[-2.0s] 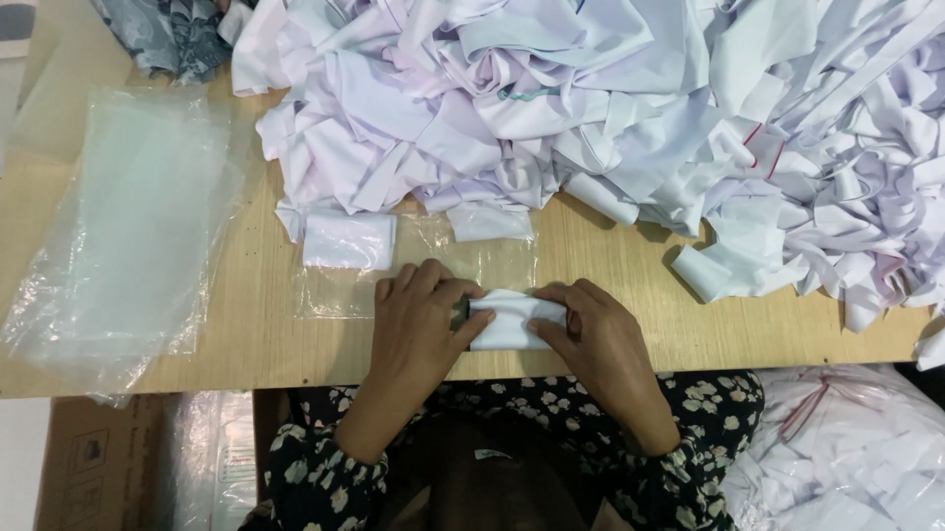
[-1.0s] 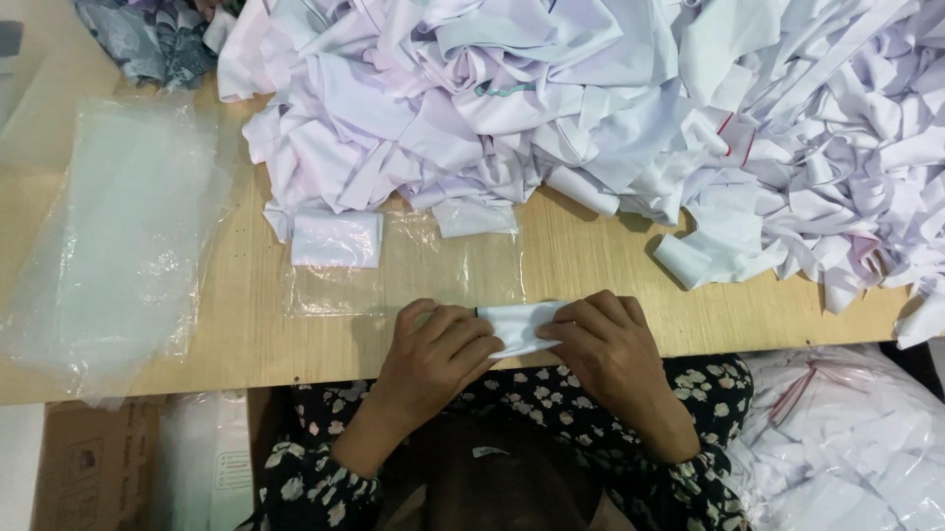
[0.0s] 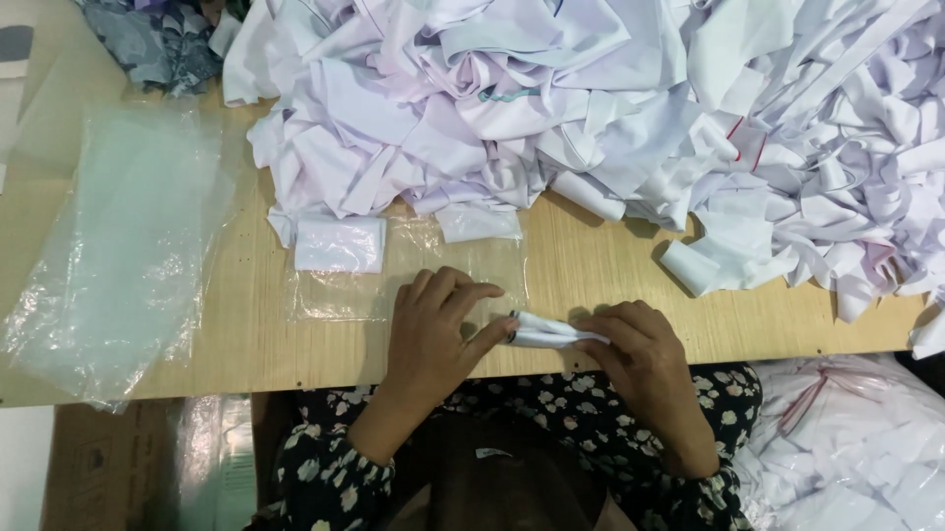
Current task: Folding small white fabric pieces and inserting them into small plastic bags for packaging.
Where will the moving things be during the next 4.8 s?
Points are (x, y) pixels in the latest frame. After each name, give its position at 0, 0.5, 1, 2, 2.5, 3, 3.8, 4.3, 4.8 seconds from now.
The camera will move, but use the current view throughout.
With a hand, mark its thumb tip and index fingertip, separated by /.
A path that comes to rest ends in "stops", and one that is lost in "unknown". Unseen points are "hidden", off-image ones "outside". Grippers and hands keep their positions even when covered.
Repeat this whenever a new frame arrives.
white fabric piece with dark edge: (552, 332) (613, 302) (568, 306) (390, 333) (353, 327) (311, 321) (313, 312) (302, 312) (281, 310)
clear plastic bag with folded fabric: (406, 265) (417, 278) (424, 286) (408, 298) (411, 305) (398, 302) (401, 301) (388, 299) (398, 298)
left hand: (515, 324)/(497, 292) (513, 314)/(506, 317) (510, 325)/(507, 323) (518, 357)/(517, 348) (501, 376)/(496, 364) (317, 321)/(309, 293) (334, 319)/(320, 279) (345, 329)/(340, 285) (389, 351)/(373, 297)
right hand: (580, 341)/(575, 317) (639, 324)/(647, 304) (597, 312)/(599, 299) (497, 335)/(475, 329) (486, 336)/(456, 319) (513, 330)/(423, 316) (488, 341)/(465, 290) (450, 340)/(409, 324) (458, 333)/(432, 307)

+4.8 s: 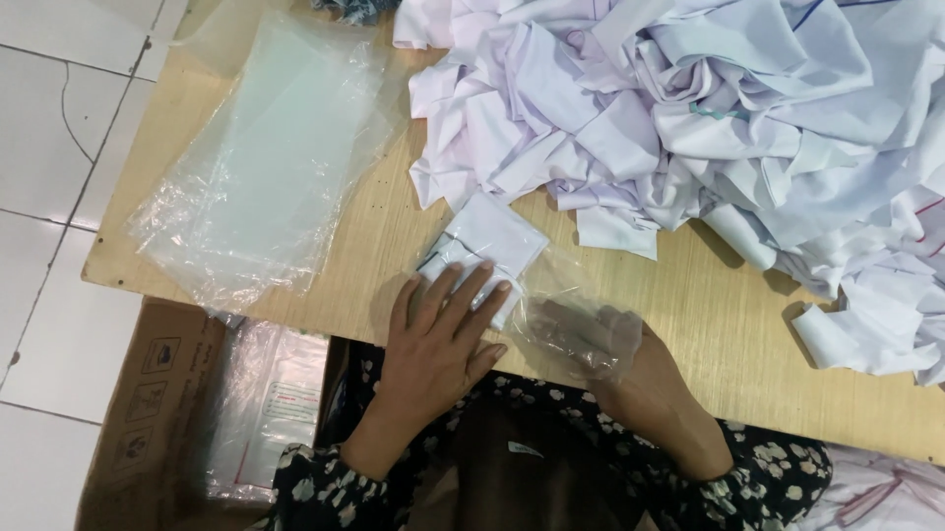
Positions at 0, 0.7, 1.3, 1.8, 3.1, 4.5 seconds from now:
clear plastic bag with folded fabric: (529, 291) (561, 288) (569, 285) (578, 288) (565, 266) (565, 266)
left hand: (508, 341)/(505, 283) (536, 374)/(529, 309) (564, 322)/(566, 263) (573, 332)/(577, 275) (553, 308)/(549, 245) (642, 359)/(656, 305)
right hand: (576, 341)/(547, 306) (652, 346)/(627, 332) (625, 356)/(633, 346) (688, 360)/(711, 321) (613, 324)/(666, 266) (748, 263)/(775, 227)

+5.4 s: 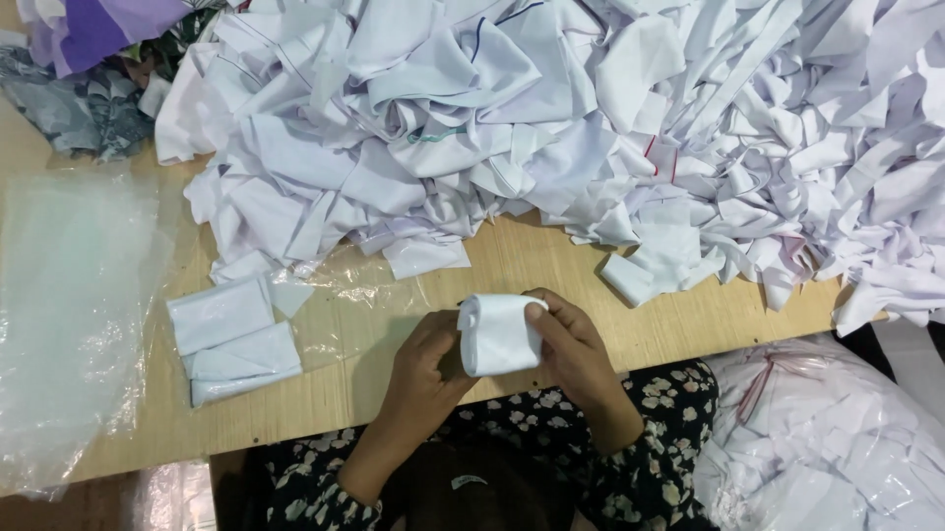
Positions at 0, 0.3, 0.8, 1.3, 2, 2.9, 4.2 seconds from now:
white fabric strip: (501, 333) (464, 344) (474, 328) (470, 327) (482, 325) (464, 330) (494, 322)
left hand: (490, 363)/(482, 323) (467, 350)/(466, 330) (452, 335)/(456, 321) (431, 328)/(436, 330) (408, 327)/(400, 314) (397, 344)/(383, 311) (434, 377)/(428, 342)
right hand: (531, 308)/(515, 316) (490, 327)/(491, 298) (480, 348)/(479, 331) (514, 324)/(532, 288) (563, 311)/(570, 278) (454, 406)/(472, 312) (557, 282)/(558, 260)

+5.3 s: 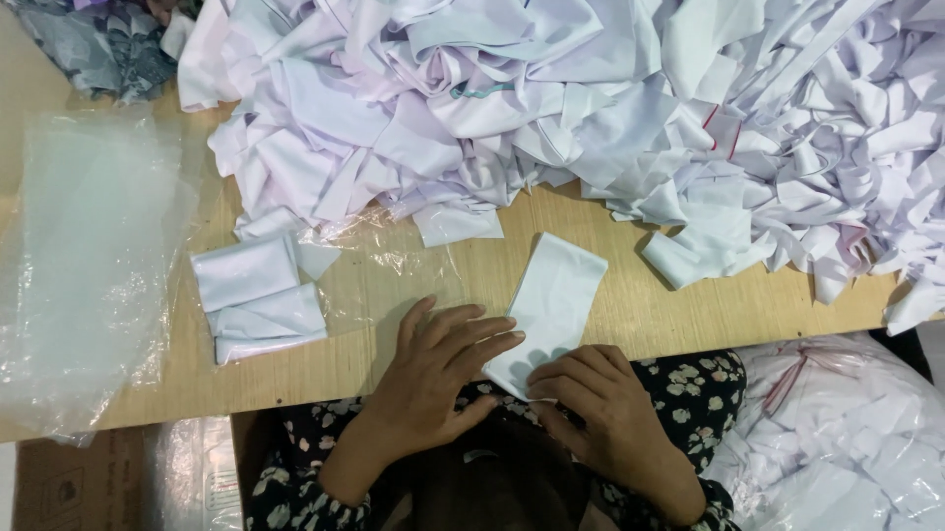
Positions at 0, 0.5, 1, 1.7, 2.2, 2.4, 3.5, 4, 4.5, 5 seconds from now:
white fabric strip: (546, 314) (554, 298) (553, 306) (541, 322) (543, 309) (544, 311) (534, 328) stops
left hand: (500, 394)/(516, 337) (527, 326)/(526, 271) (518, 355)/(522, 288) (479, 391)/(515, 379) (514, 378)/(514, 363) (519, 379)/(516, 357) (506, 345)/(521, 315) stops
right hand: (528, 398)/(532, 395) (572, 309)/(576, 308) (550, 378)/(546, 371) (575, 263)/(577, 238) (575, 246)/(582, 246) (574, 250)/(580, 249) (548, 320)/(545, 312) (554, 314)/(550, 305) (545, 329)/(541, 322) (542, 338)/(538, 331)

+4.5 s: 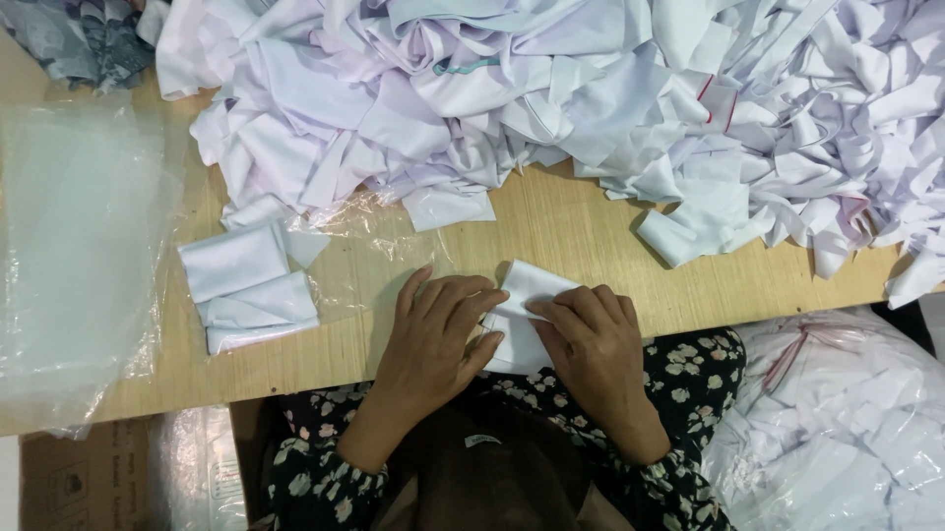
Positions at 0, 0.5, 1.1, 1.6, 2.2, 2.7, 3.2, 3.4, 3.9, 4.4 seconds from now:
white fabric strip: (524, 314) (524, 316) (525, 318) (527, 322) (534, 306) (535, 305) (550, 314) (554, 312) (543, 328) (527, 330)
left hand: (501, 331)/(507, 292) (501, 332)/(509, 298) (477, 337)/(503, 322) (481, 339)/(503, 324) (527, 314)/(493, 318) (530, 307)/(513, 248) (542, 313)/(536, 298) (544, 326)/(535, 310) (544, 327)/(529, 319) (537, 329)/(520, 303)
right hand: (539, 313)/(534, 306) (536, 322)/(532, 315) (520, 346)/(521, 336) (530, 361)/(521, 340) (548, 316)/(552, 293) (541, 308)/(555, 286) (552, 314)/(564, 295) (561, 323)/(570, 303) (552, 329)/(551, 324) (545, 329)/(532, 321)

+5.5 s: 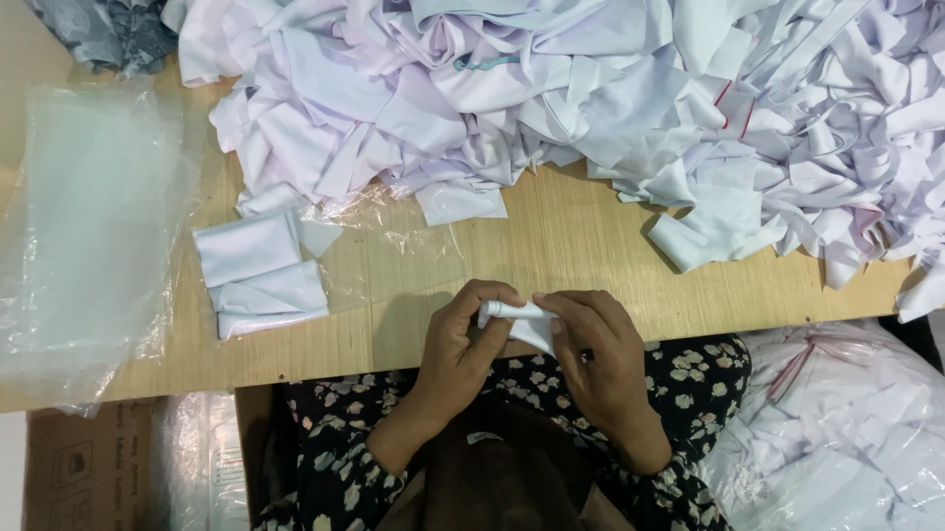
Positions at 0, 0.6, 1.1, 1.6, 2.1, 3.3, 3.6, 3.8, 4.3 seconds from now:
white fabric piece with dark edge: (270, 299) (270, 299) (270, 299) (270, 299) (340, 324) stops
clear plastic bag with folded fabric: (329, 261) (329, 261) (329, 261) (324, 270) (414, 308) (409, 301) stops
white fabric strip: (520, 322) (512, 315) (506, 318) (538, 290) (515, 296) (566, 310) (548, 309) (522, 301) (478, 282)
left hand: (507, 311)/(520, 304) (495, 309)/(504, 302) (497, 318)/(509, 303) (430, 278)/(428, 275) (493, 354)/(475, 288) (499, 325)/(503, 320) (502, 329)/(502, 315) (504, 324)/(506, 319) (506, 328)/(508, 320)
right hand: (556, 315)/(538, 295) (524, 328)/(529, 330) (528, 322)/(523, 302) (555, 297)/(558, 280) (531, 304)/(536, 283) (582, 328)/(581, 301) (565, 326)/(563, 294) (533, 310)/(539, 294) (514, 298)/(513, 302)

